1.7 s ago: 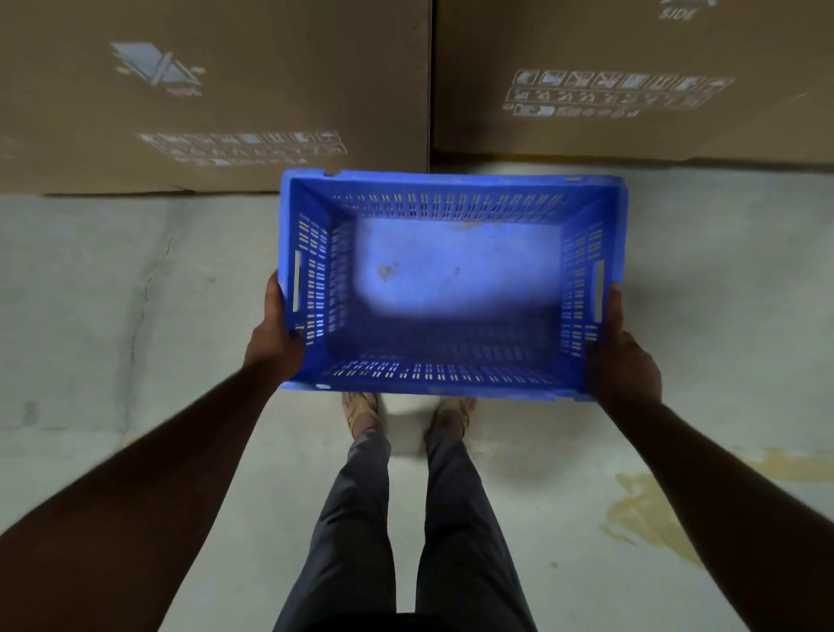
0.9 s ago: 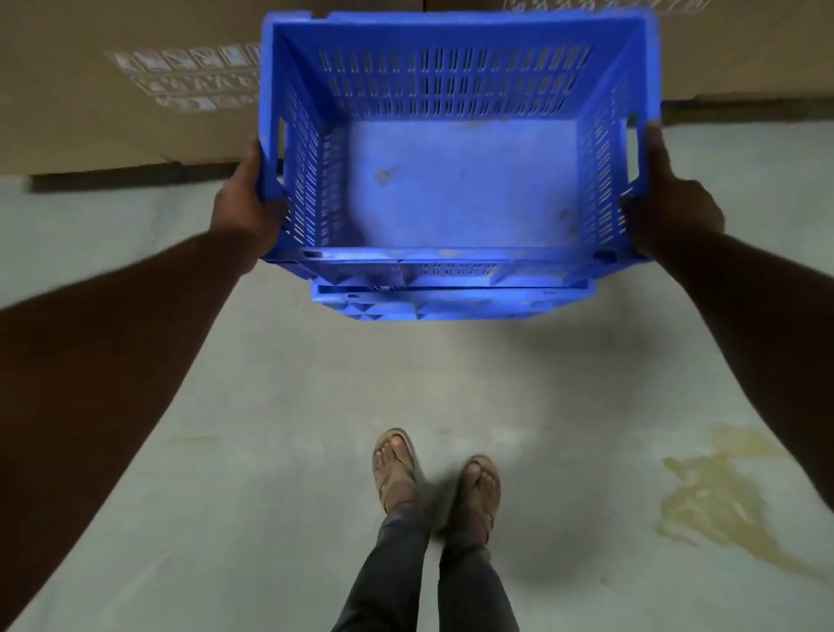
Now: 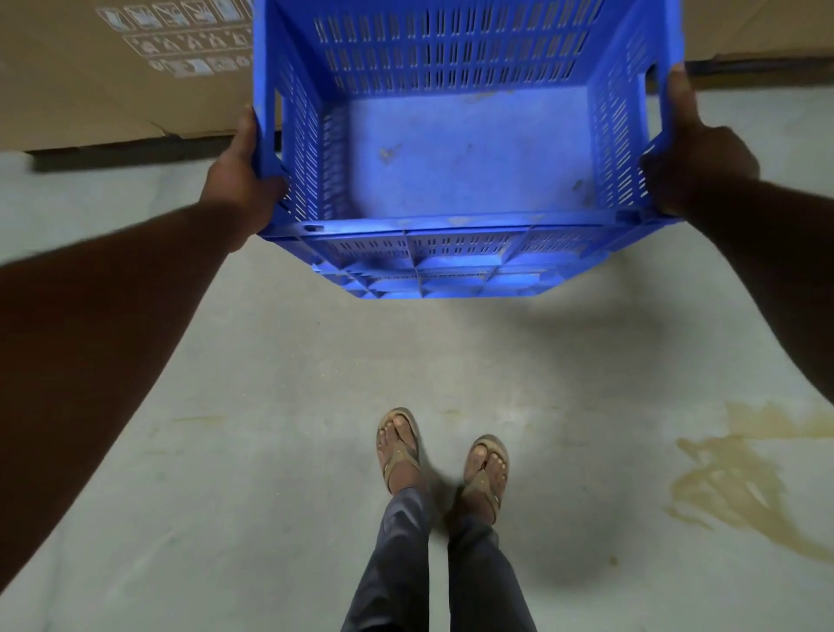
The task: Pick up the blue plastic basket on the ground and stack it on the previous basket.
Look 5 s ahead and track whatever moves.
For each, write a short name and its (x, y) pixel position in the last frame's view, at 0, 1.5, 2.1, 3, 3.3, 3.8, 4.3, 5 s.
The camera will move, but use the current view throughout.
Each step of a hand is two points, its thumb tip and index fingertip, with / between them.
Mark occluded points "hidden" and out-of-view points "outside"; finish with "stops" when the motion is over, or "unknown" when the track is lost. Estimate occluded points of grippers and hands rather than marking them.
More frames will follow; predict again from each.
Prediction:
left hand: (282, 183)/(245, 107) (315, 241)/(286, 180) unknown
right hand: (656, 154)/(687, 65) (616, 227)/(633, 153) unknown

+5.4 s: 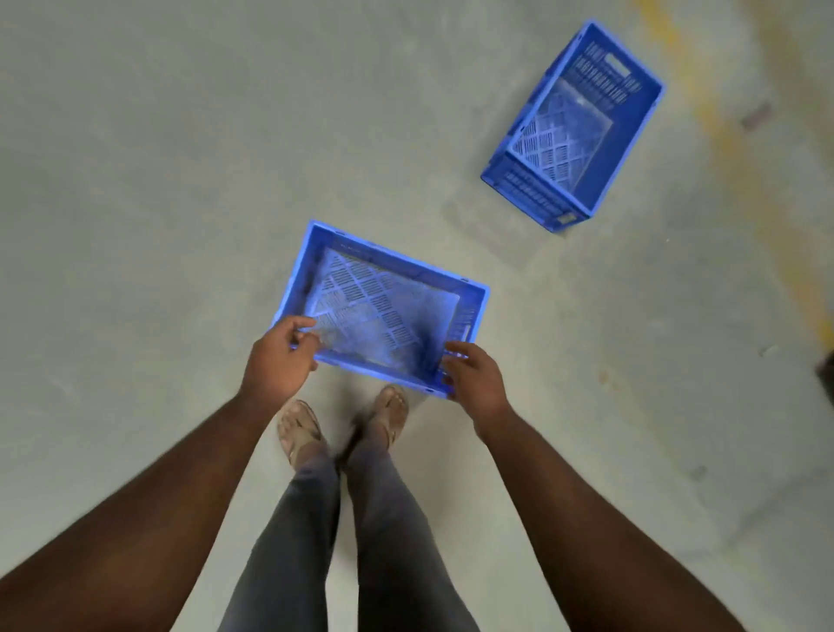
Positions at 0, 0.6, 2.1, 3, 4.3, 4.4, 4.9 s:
blue plastic basket with lattice bottom: (382, 310) (384, 311) outside outside outside outside outside
left hand: (314, 338)/(320, 328) (321, 296)/(288, 272) (489, 503)/(534, 430) outside outside outside outside
right hand: (443, 365)/(435, 350) (432, 348)/(470, 338) outside outside outside outside outside

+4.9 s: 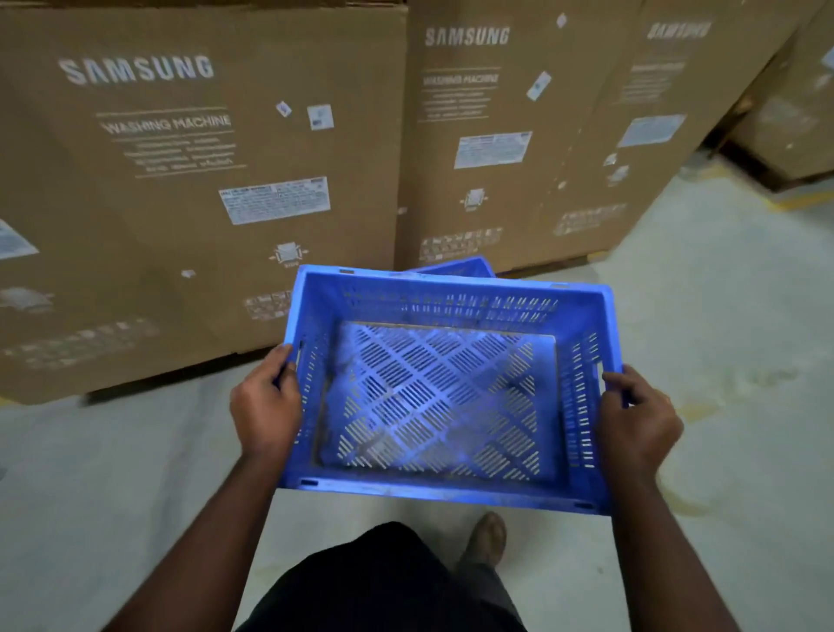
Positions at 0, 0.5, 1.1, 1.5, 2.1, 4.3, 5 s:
blue plastic basket with lattice bottom: (447, 391) (427, 311) (416, 326) (417, 329) (411, 323) stops
left hand: (286, 372)/(285, 351) (359, 271)/(363, 263) (350, 267)/(355, 262) (350, 266)/(333, 257) (349, 292)/(329, 263) (378, 309)/(347, 276) (363, 315)/(344, 280)
right hand: (618, 394)/(606, 379) (582, 224)/(575, 224) (518, 220)/(516, 222) (503, 242)/(511, 224) (512, 254)/(512, 223) (530, 282)/(527, 246) (533, 282)/(530, 250)

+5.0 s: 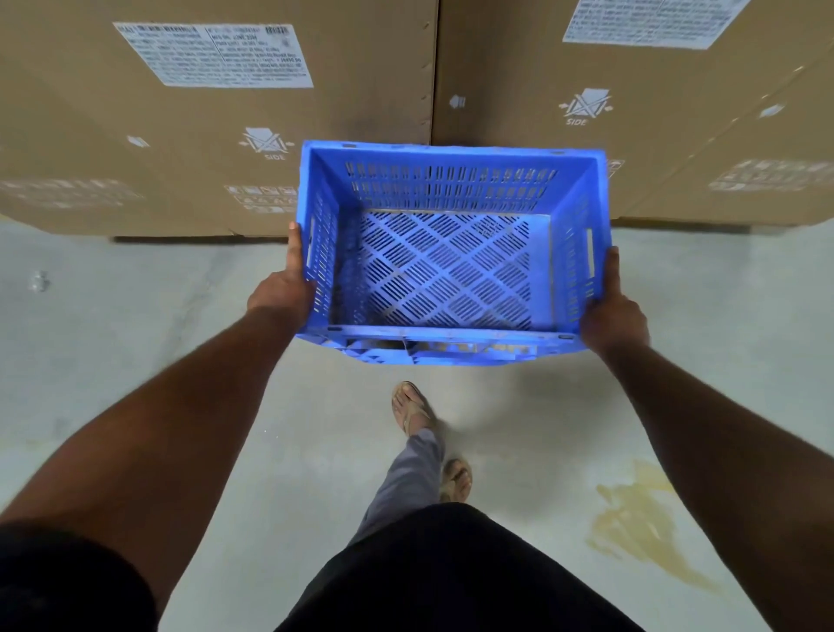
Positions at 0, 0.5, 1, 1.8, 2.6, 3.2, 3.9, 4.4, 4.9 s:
left hand: (311, 284)/(291, 225) (331, 306)/(290, 272) (342, 316)/(294, 282) (164, 573)/(172, 548) outside outside outside outside outside
right hand: (596, 309)/(618, 252) (557, 314)/(603, 287) (558, 311)/(597, 282) (293, 514)/(275, 497) outside outside outside outside outside

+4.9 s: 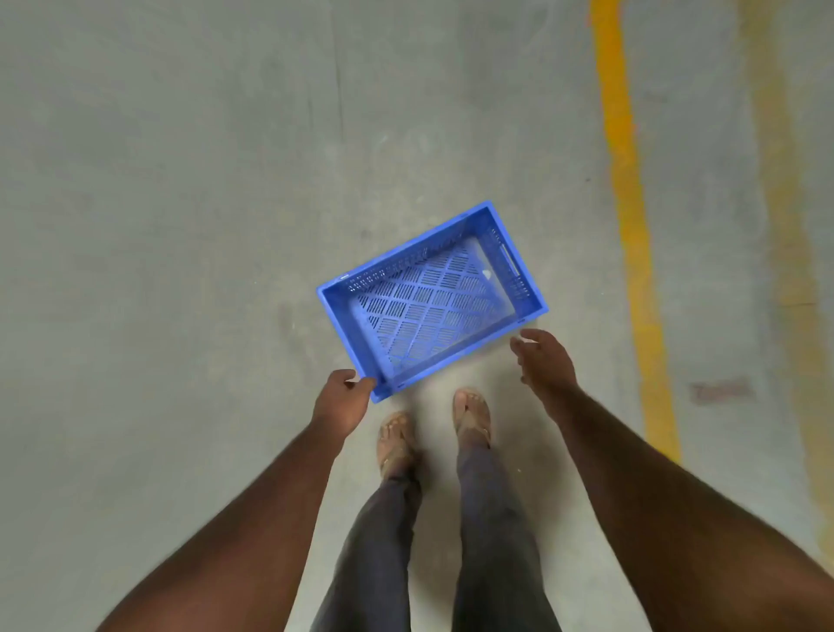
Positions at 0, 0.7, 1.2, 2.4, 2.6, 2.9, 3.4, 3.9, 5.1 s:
blue plastic basket with lattice bottom: (431, 302) (433, 319) (532, 464) outside outside outside outside outside outside
left hand: (371, 376)/(360, 372) (358, 359)/(349, 359) (292, 432)/(304, 431) outside outside outside outside unknown
right hand: (511, 340)/(515, 334) (544, 303)/(553, 301) outside unknown

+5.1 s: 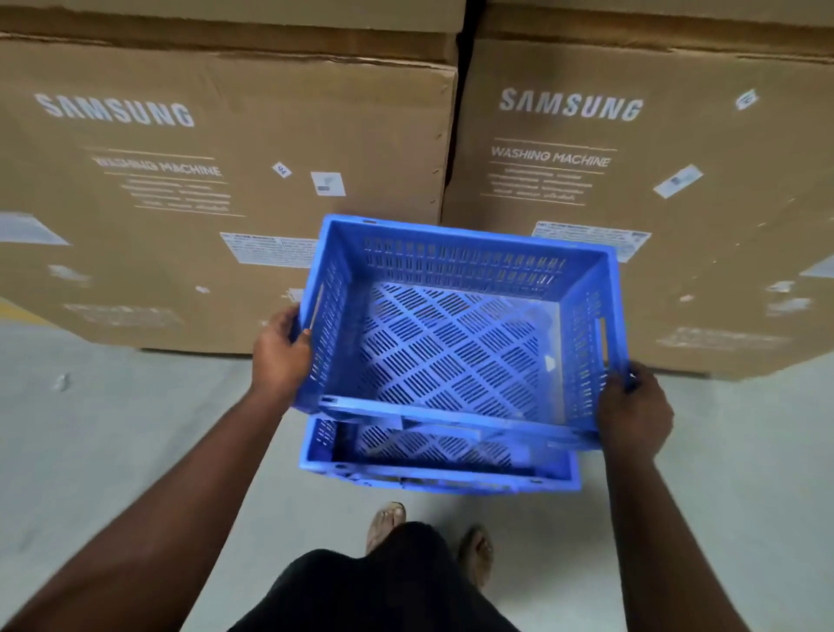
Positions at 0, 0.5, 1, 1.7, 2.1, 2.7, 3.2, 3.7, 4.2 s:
blue plastic basket with lattice bottom: (459, 336) (462, 323) (455, 359) (457, 381) (464, 390) (465, 387) (460, 389) (453, 385) (453, 397)
left hand: (307, 336)/(307, 312) (310, 335)/(292, 304) (299, 373)/(283, 336) (299, 384)/(284, 348) (299, 396)/(285, 363) (296, 405)/(284, 354) (305, 406)/(283, 356) (311, 412)/(285, 356) (301, 417)/(286, 370)
right hand: (617, 377)/(627, 372) (602, 356)/(620, 322) (607, 400)/(624, 362) (617, 427)/(638, 385) (620, 426)/(640, 384) (620, 424)/(639, 382) (620, 418)/(645, 385) (609, 422)/(611, 391) (593, 413)/(615, 387)

